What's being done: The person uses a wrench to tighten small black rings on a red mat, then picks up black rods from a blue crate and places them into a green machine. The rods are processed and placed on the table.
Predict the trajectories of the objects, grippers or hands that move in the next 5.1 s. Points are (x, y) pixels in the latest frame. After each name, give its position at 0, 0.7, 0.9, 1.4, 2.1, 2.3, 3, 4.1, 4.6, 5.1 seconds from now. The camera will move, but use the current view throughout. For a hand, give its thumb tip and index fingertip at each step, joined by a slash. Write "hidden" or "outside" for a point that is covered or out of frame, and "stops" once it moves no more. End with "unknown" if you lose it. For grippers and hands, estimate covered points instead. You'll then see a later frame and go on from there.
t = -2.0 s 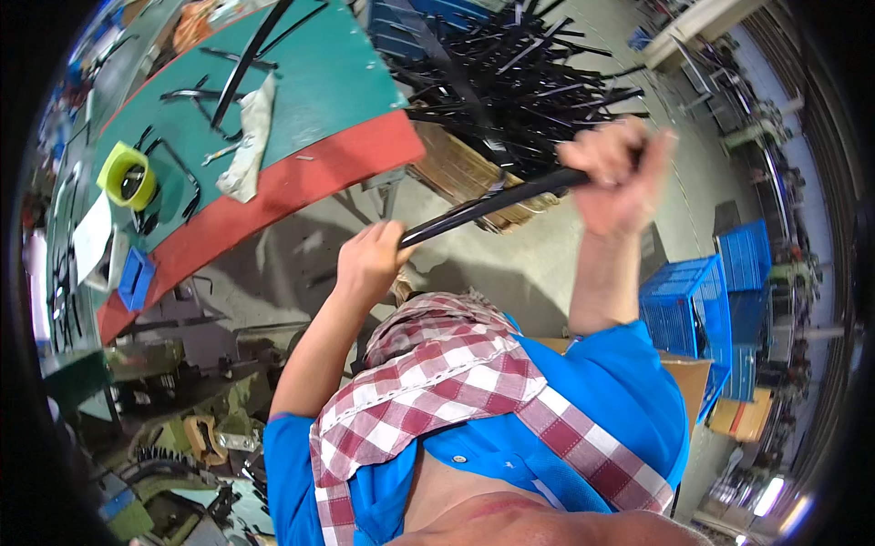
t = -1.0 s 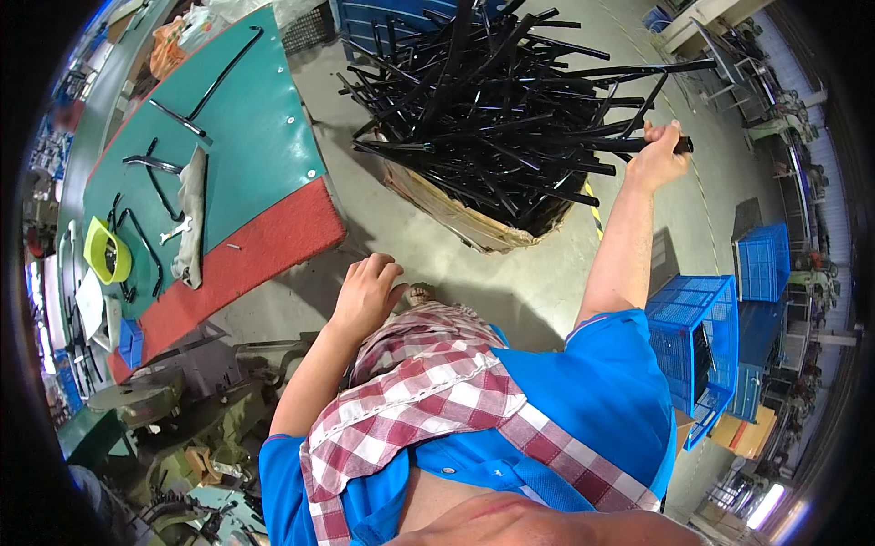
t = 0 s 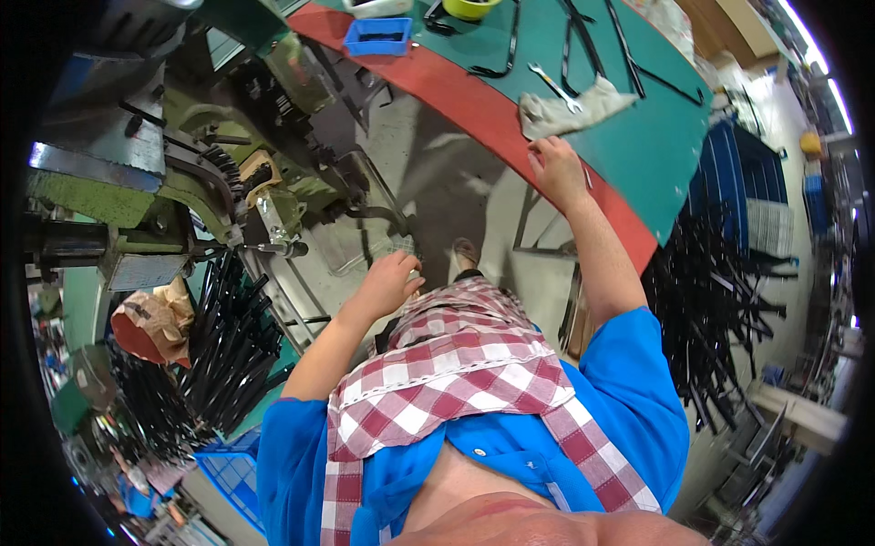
short bent black metal bar: (513, 48) (561, 86) (624, 71) (576, 273) (375, 321) (392, 282) (406, 292) (415, 284) (401, 284) (404, 290)
left hand: (419, 274)/(415, 262) (332, 303)/(324, 303) (288, 269)/(283, 269) (320, 159)/(323, 156) (354, 169)/(363, 162) (352, 187)/(356, 183) (307, 153)/(306, 155) (370, 140)/(372, 142) (362, 139)/(365, 140) (359, 146)/(363, 146)
right hand: (533, 148)/(533, 141) (554, 101)/(555, 97) (641, 58)/(650, 59) (640, 225)/(644, 227) (466, 269)/(474, 259) (447, 260)/(456, 255) (465, 268)/(473, 256) (472, 285)/(475, 266) (454, 278)/(457, 262) (452, 289)/(458, 269)

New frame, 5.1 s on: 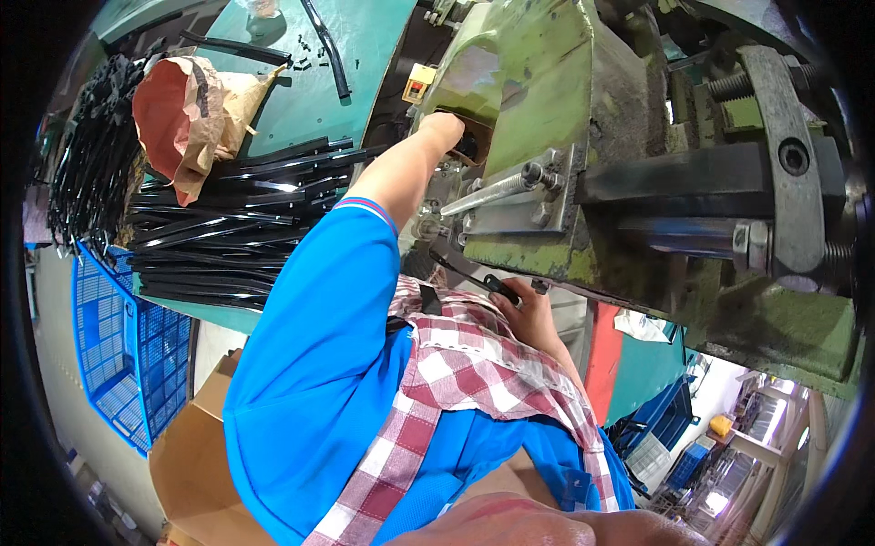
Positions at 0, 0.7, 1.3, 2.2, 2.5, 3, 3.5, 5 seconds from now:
short bent black metal bar: (468, 277) (462, 251) (451, 238) (452, 237) (455, 236) (467, 244) (485, 235) (485, 235)
long curved black rod: hidden hidden hidden hidden (273, 179) (351, 201) (438, 229) (476, 212)
left hand: (451, 134)/(450, 136) (457, 210)/(457, 204) (445, 216)/(443, 206) (329, 192)/(330, 177) (274, 188)/(281, 172) (370, 217)/(370, 199) (447, 234)/(436, 229) (478, 212)/(463, 207)
right hand: (494, 297)/(502, 283) (485, 266)/(490, 249) (463, 233)/(473, 221) (473, 220)/(472, 212) (481, 218)/(481, 210) (494, 240)/(501, 223) (529, 269)/(538, 250) (549, 248)/(560, 227)

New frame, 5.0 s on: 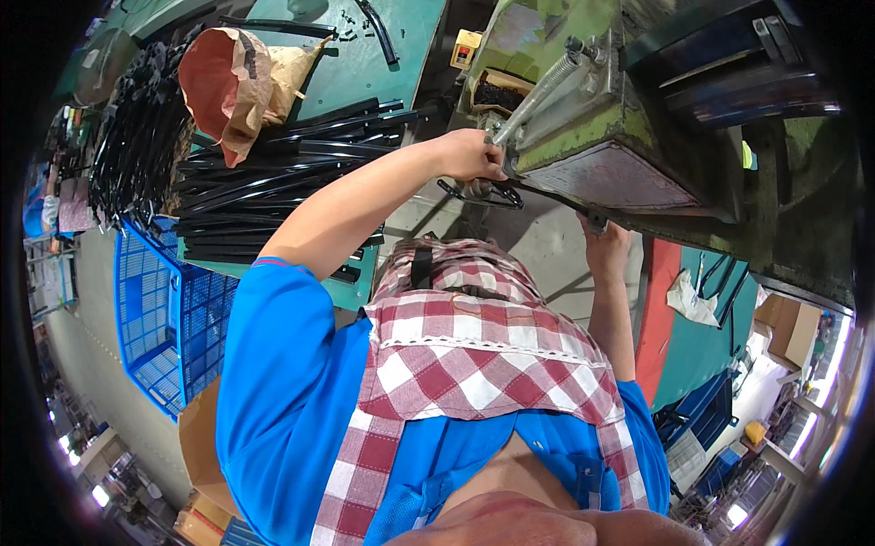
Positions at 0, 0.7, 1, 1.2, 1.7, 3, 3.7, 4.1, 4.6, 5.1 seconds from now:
long curved black rod: (503, 182) (449, 177) (470, 183) (474, 185) (462, 186) (435, 170) (467, 174) (457, 197) (443, 202) (435, 208)
left hand: (502, 180)/(488, 176) (484, 179)/(478, 167) (510, 106)/(509, 109) (504, 101)/(503, 104) (505, 96)/(502, 101) (468, 128)/(468, 126) (514, 97)/(511, 101) (511, 155)/(513, 152) (496, 174)/(504, 158) (495, 174)/(490, 162)
right hand: (585, 225)/(597, 202) (520, 193)/(531, 187) (519, 198)/(531, 190) (521, 201)/(526, 182) (529, 203)/(533, 191) (525, 193)/(534, 184) (532, 207)/(539, 185) (546, 215)/(549, 200) (541, 210)/(536, 191) (533, 206)/(526, 187)

